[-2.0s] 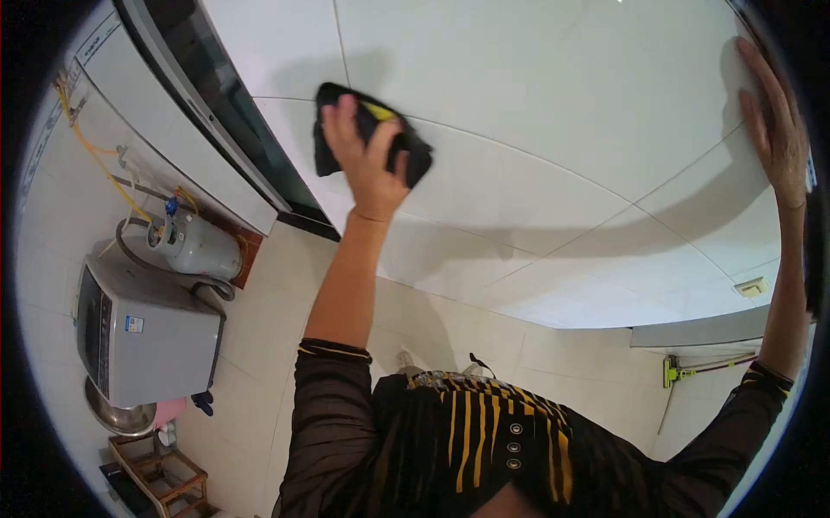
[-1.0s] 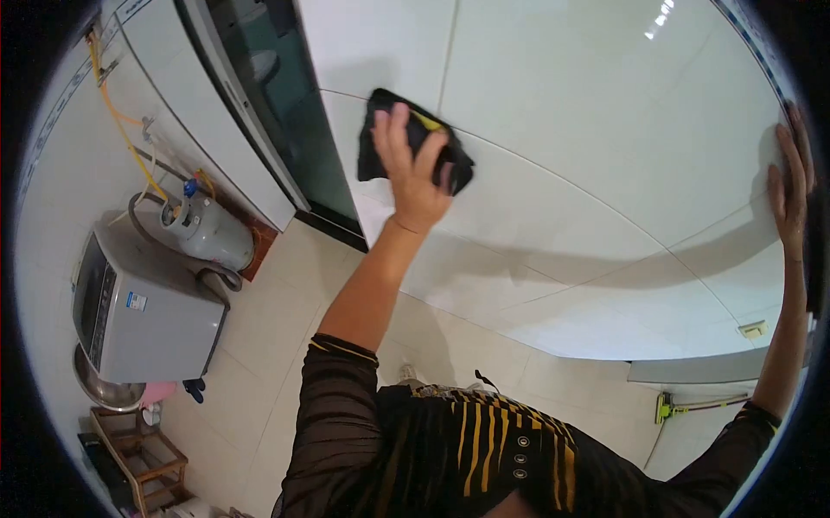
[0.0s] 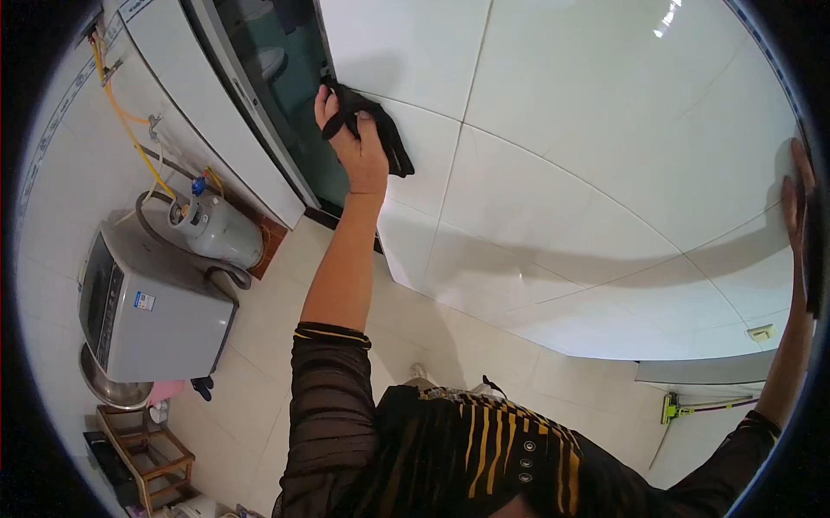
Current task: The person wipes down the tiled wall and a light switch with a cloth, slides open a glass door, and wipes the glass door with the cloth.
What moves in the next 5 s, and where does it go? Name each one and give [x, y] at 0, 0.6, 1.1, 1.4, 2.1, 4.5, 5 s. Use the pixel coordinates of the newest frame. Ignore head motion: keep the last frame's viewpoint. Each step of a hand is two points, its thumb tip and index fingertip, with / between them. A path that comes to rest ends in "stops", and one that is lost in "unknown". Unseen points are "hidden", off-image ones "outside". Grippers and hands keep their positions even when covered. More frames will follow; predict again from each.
black and yellow cleaning cloth: [371, 127] [393, 139] [387, 180] [375, 160] [382, 207] hidden [456, 255]
left hand: [365, 117]/[341, 92] [403, 138]/[378, 107] [369, 171]/[353, 163] [353, 156]/[342, 148] [362, 194]/[360, 188] unknown

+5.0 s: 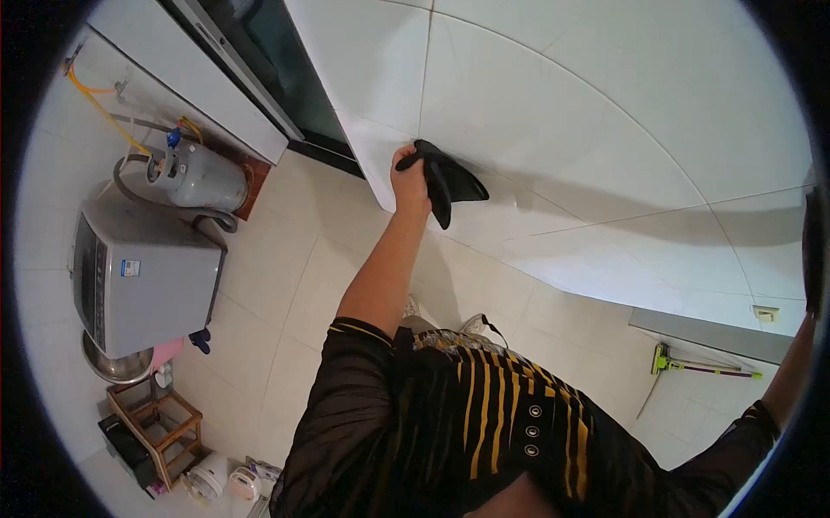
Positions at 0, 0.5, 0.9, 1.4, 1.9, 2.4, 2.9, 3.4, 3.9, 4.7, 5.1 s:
black and yellow cleaning cloth: [442, 179] [364, 143] [476, 189] [528, 221] [550, 234] [575, 246] [572, 250] [569, 266] [577, 250] [681, 244] [723, 283]
left hand: [424, 159]/[415, 147] [338, 120]/[340, 117] [458, 164]/[456, 159] [517, 192]/[510, 187] [536, 208]/[531, 201] [560, 216]/[556, 212] [568, 226]/[562, 216] [559, 231]/[570, 233] [501, 242]/[506, 238] [395, 274]/[399, 274] [381, 271]/[386, 272]

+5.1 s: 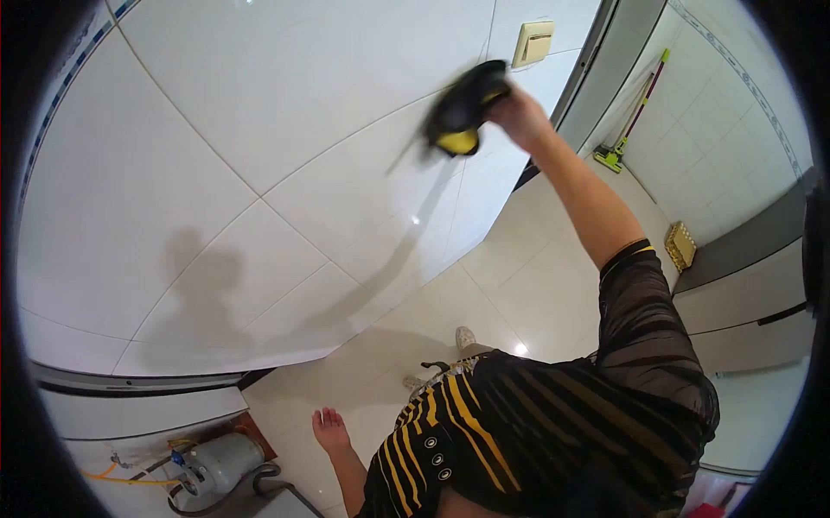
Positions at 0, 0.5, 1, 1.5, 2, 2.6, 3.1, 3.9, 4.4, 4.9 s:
black and yellow cleaning cloth: [464, 109] [440, 136] [552, 110] [464, 181] [473, 190] [520, 156] [470, 191] [333, 283] [342, 306] [364, 313]
left hand: [312, 415]/[318, 411] [316, 370]/[322, 365] [335, 389]/[342, 386] [340, 356]/[345, 352] [350, 387]/[355, 384] [421, 416]/[418, 415] [443, 420]/[452, 420] [504, 419]/[510, 413] [411, 393]/[412, 388] [410, 372]/[408, 368]
right hand: [505, 81]/[482, 84] [475, 99]/[459, 112] [568, 90]/[557, 94] [479, 161]/[470, 176] [471, 185]/[469, 196] [518, 150]/[521, 160] [471, 186]/[478, 192] [335, 264]/[345, 271] [340, 305]/[350, 306] [363, 311]/[369, 313]

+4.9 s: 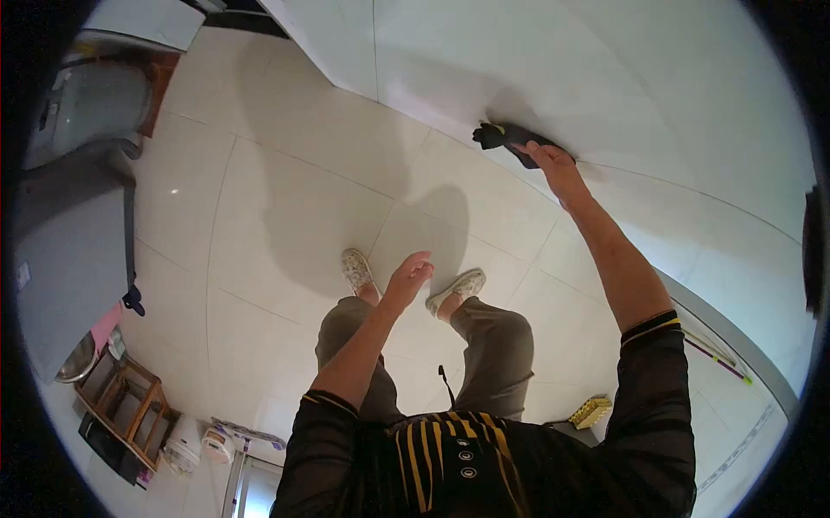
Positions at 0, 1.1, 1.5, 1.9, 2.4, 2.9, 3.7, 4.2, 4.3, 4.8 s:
black and yellow cleaning cloth: [519, 141] [451, 129] [544, 79] [620, 48] outside outside outside outside outside outside
left hand: [429, 270]/[430, 255] [444, 126]/[449, 112] [576, 113]/[581, 80] [685, 80]/[753, 89] [496, 8]/outside outside outside unknown
right hand: [529, 142]/[519, 151] [480, 177]/[476, 178] [455, 200]/[452, 198] [440, 221]/[438, 217] [454, 219]/[450, 215] stops

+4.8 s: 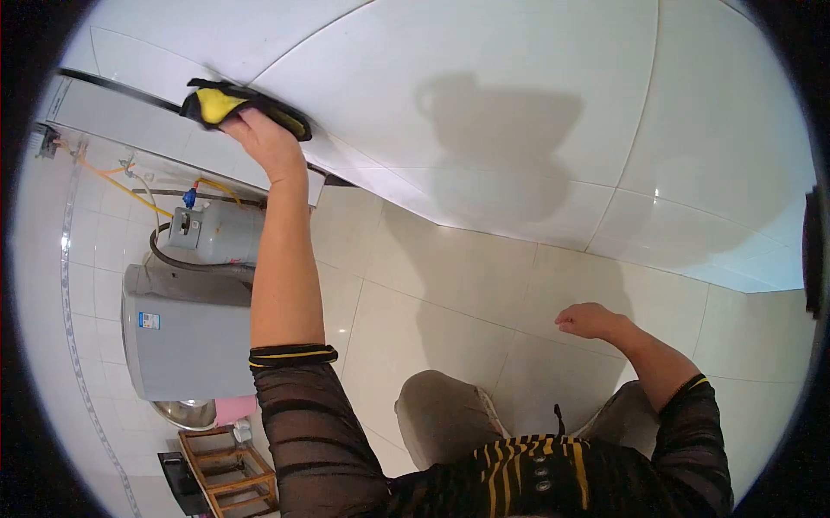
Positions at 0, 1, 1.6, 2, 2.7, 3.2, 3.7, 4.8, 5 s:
black and yellow cleaning cloth: [244, 107] [241, 77] [242, 87] [236, 91] [251, 87] [249, 105] [248, 76] [212, 77] [138, 79]
left hand: [247, 98]/[223, 88] [252, 51]/[205, 61] [241, 68]/[207, 74] [239, 69]/[204, 75] [292, 73]/[233, 59] [277, 88]/[234, 76] [294, 68]/[228, 50] [236, 51]/[195, 37] [140, 50]/[120, 46]

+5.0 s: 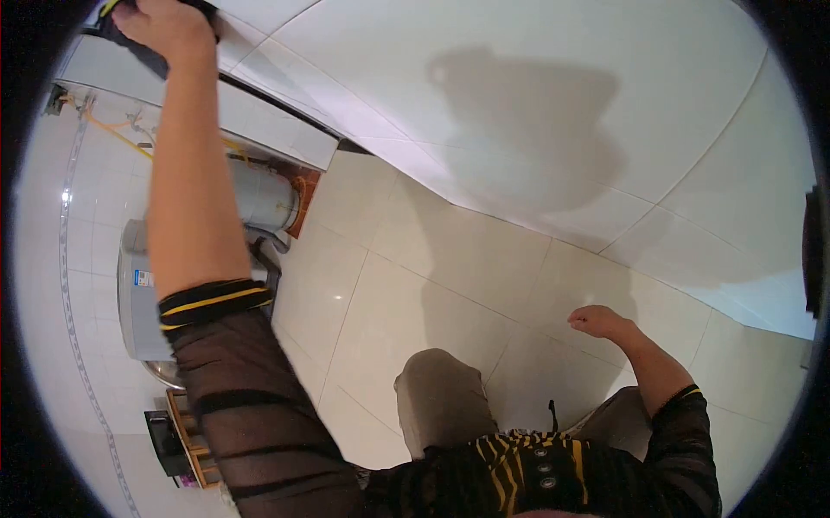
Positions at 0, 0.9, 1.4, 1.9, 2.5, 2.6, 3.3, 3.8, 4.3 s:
black and yellow cleaning cloth: [149, 26] [378, 142] [497, 181] [592, 192] [448, 168] [501, 173] [520, 212] [442, 181] [412, 181]
left hand: outside [361, 128]/[361, 125] [454, 160]/[476, 154] [497, 284]/[517, 278] [552, 300]/[561, 303] [550, 300]/[560, 304] [552, 325]/[566, 330] [559, 321]/[572, 327] [550, 325]/[566, 327]
right hand: [571, 325]/[572, 322] [576, 328]/[576, 324] [513, 263]/[509, 255] [627, 198]/[605, 185] [473, 155]/[465, 158] [542, 162]/[522, 163] [527, 200]/[524, 203] [462, 180]/[463, 187] [417, 179]/[427, 183]

